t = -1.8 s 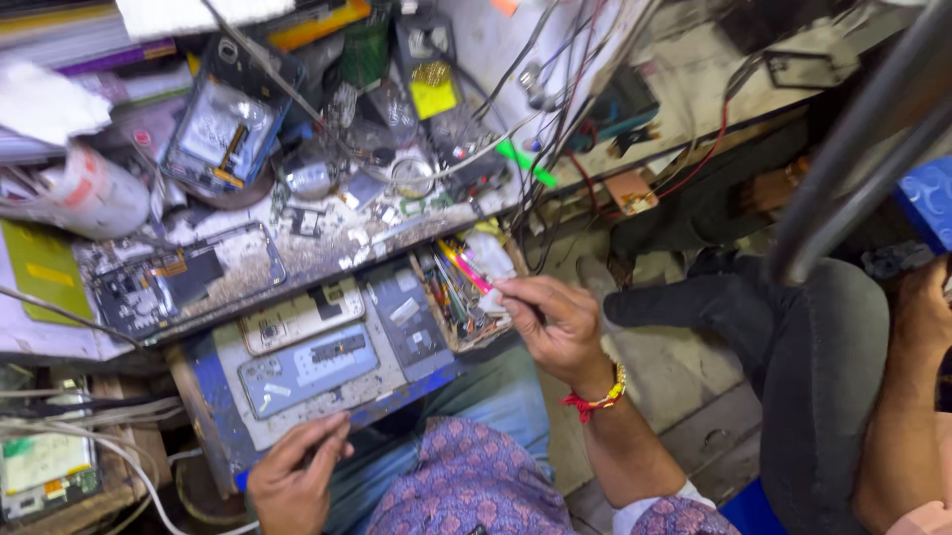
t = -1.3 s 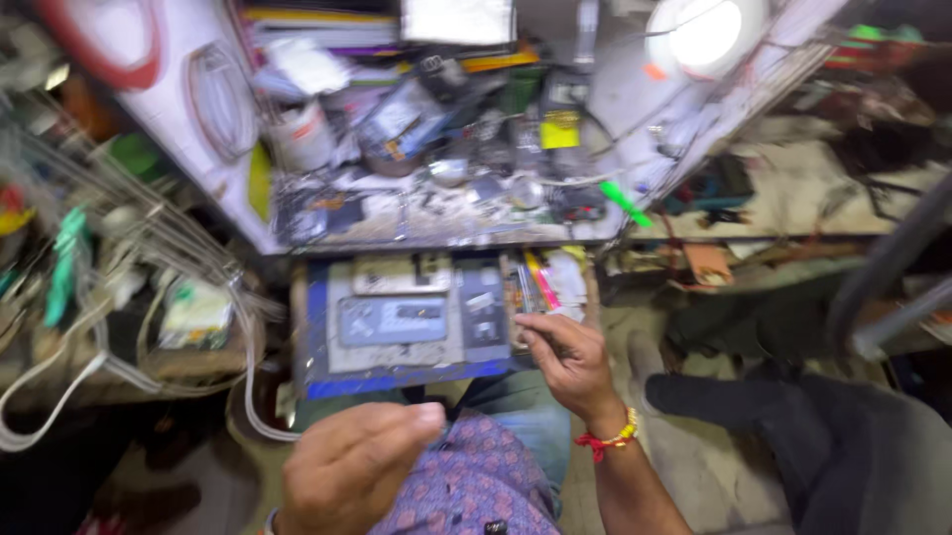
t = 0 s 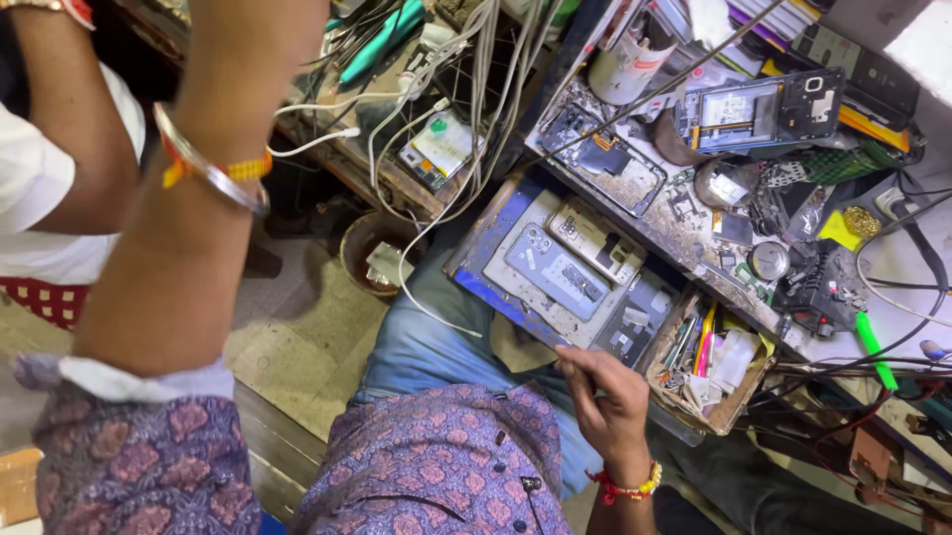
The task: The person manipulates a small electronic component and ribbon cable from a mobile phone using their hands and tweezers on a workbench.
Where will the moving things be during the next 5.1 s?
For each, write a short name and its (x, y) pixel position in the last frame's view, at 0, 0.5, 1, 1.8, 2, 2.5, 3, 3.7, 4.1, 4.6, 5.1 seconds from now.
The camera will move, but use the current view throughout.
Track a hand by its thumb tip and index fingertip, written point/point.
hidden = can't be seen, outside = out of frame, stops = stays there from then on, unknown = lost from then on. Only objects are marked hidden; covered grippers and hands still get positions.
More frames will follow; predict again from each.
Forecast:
light blue ESD-safe squeeze bottle: hidden hidden (417, 114) (707, 407) (715, 397) (693, 376) (684, 369) (771, 421) (670, 359) (797, 218) (712, 205)
right hand: (569, 362)/(564, 347) (594, 378)/(592, 364) (570, 378)/(582, 344) (720, 432)/(737, 396) (732, 416)/(749, 380) (701, 387)/(742, 365) (689, 380)/(735, 359) (779, 446)/(749, 396) (693, 391)/(689, 340) (771, 231)/(878, 195) (731, 222)/(790, 215)

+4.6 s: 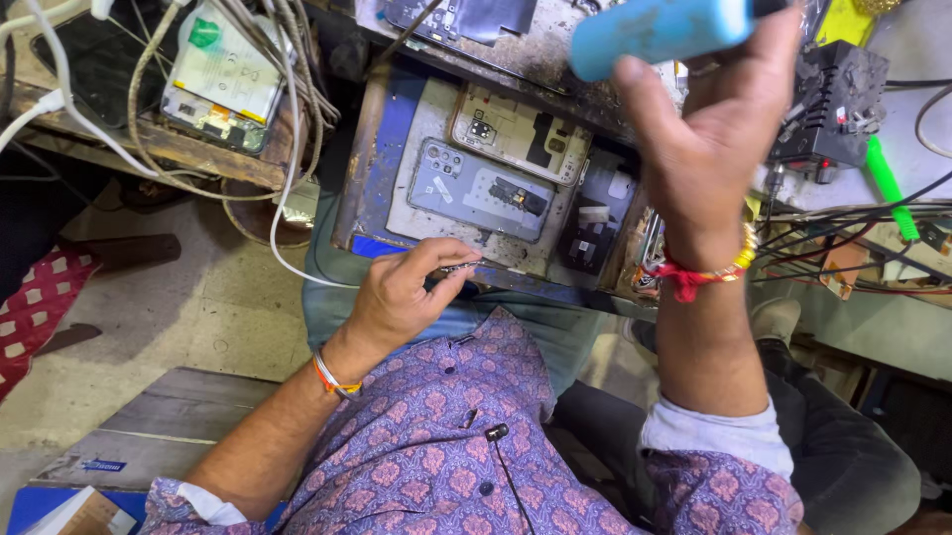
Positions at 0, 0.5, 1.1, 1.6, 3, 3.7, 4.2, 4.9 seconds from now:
small dark circuit board: (454, 267) (457, 271) (475, 272) (472, 274) (478, 283) stops
light blue ESD-safe squeeze bottle: (665, 30) (561, 42) hidden hidden hidden hidden hidden hidden
left hand: (470, 271)/(464, 247) (471, 272)/(470, 251) (487, 272)/(490, 255) (482, 276)/(481, 262) (478, 290)/(475, 273) stops
right hand: (635, 61)/outside (592, 60)/(661, 24) (754, 205)/(764, 207) (713, 196)/(720, 184) (504, 289)/(508, 286) (496, 288)/(504, 286) stops

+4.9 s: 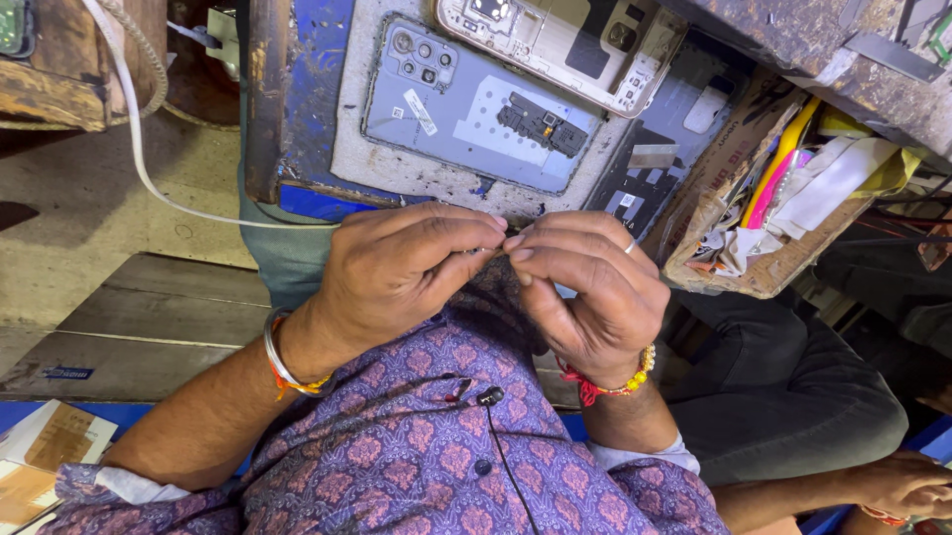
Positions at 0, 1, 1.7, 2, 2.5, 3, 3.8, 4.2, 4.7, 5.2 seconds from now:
right hand: (518, 259)/(529, 255) (523, 257)/(534, 255) (514, 259)/(531, 259) (514, 255)/(534, 259) (513, 257)/(537, 259) (531, 253)/(551, 256) (520, 268)/(532, 266) (514, 270)/(530, 263) (523, 261)/(536, 259) (514, 268)/(526, 261)

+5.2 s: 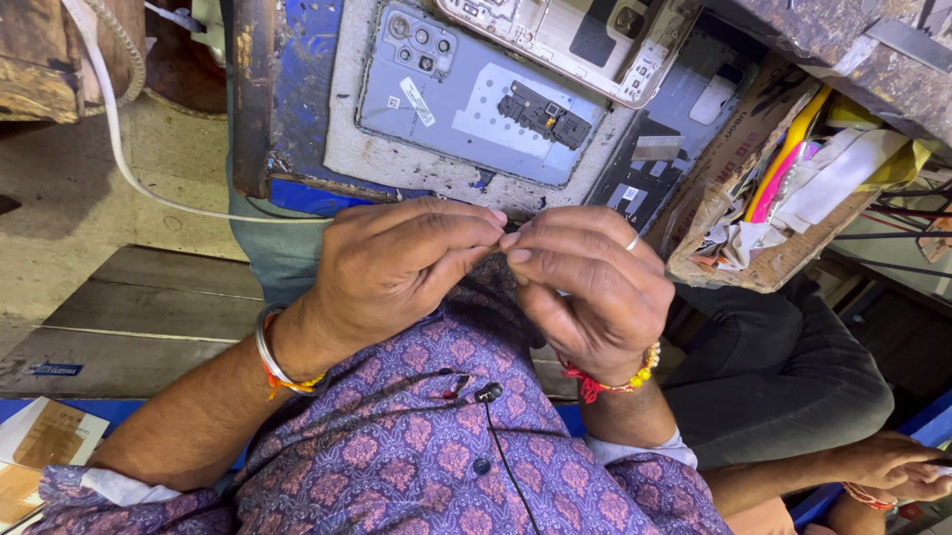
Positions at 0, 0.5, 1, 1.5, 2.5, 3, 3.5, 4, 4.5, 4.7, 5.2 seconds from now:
right hand: (513, 261)/(526, 254) (516, 264)/(528, 257) (525, 262)/(538, 255) (527, 260)/(540, 257) (529, 256)/(539, 256) (516, 271)/(536, 261) (526, 258)/(542, 254) (528, 258)/(540, 255) (535, 260)/(545, 256) (540, 262)/(552, 260) (534, 268)/(547, 262)

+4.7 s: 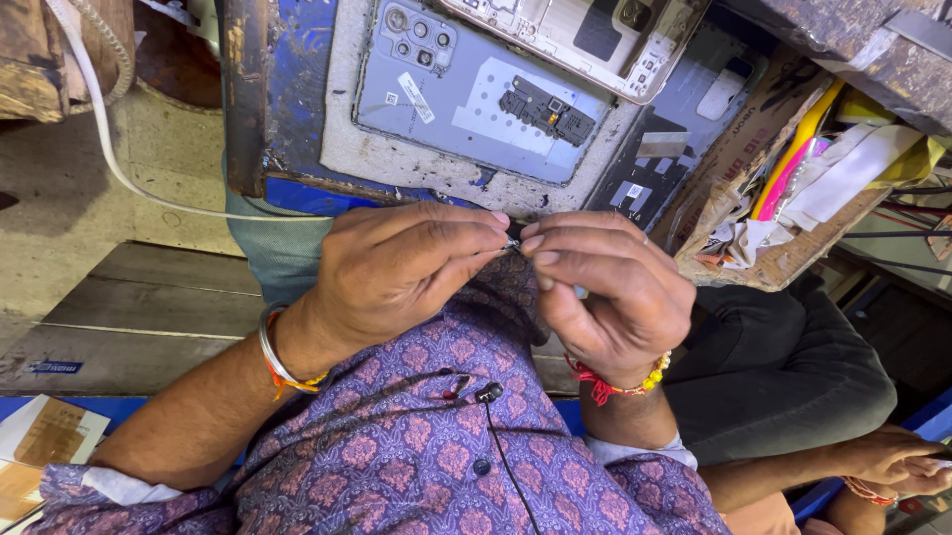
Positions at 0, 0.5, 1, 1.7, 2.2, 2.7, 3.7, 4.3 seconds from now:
small dark circuit board: (509, 245) (503, 247) (501, 248) (490, 240) (508, 240) (504, 240) (501, 233) (499, 233)
right hand: (541, 262)/(553, 260) (535, 268)/(548, 261) (535, 263)/(542, 259) (556, 256)/(567, 254) (557, 255)/(570, 249) (542, 254)/(559, 247) (525, 254)/(544, 250) (522, 257)/(541, 252)

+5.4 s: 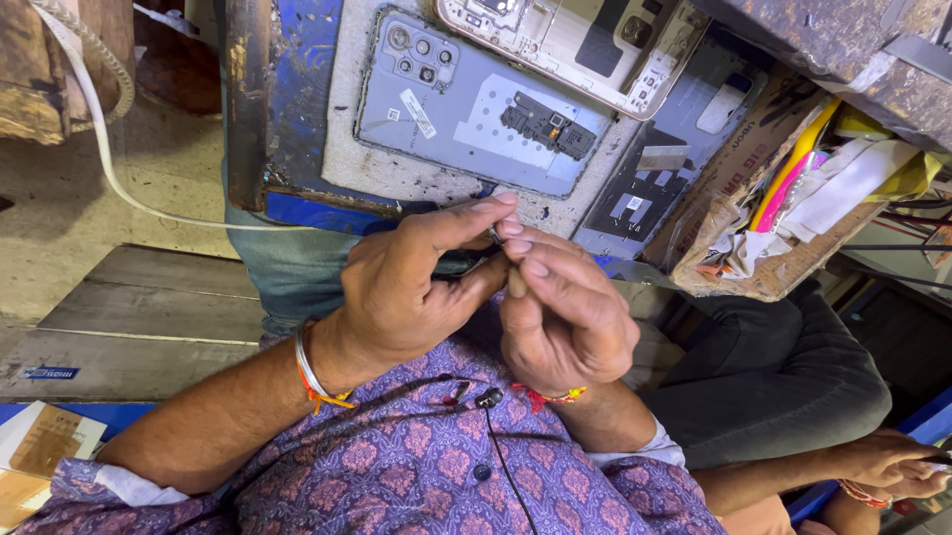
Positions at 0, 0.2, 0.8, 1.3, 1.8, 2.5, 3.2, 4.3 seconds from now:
small dark circuit board: (495, 239) (497, 241) (496, 239) (494, 238) (500, 246) (496, 239) (503, 251) (524, 259)
left hand: (515, 251)/(485, 207) (516, 253)/(487, 210) (515, 248)/(483, 214) (512, 250)/(482, 213) (512, 252)/(487, 217) (516, 247)/(484, 212) (499, 269)/(508, 198) (506, 258)/(511, 242)
right hand: (514, 273)/(535, 266) (523, 280)/(545, 268) (506, 267)/(531, 266) (509, 272)/(530, 266) (522, 276)/(542, 268) (506, 273)/(531, 266) (538, 256)/(555, 256) (545, 273)/(572, 280)

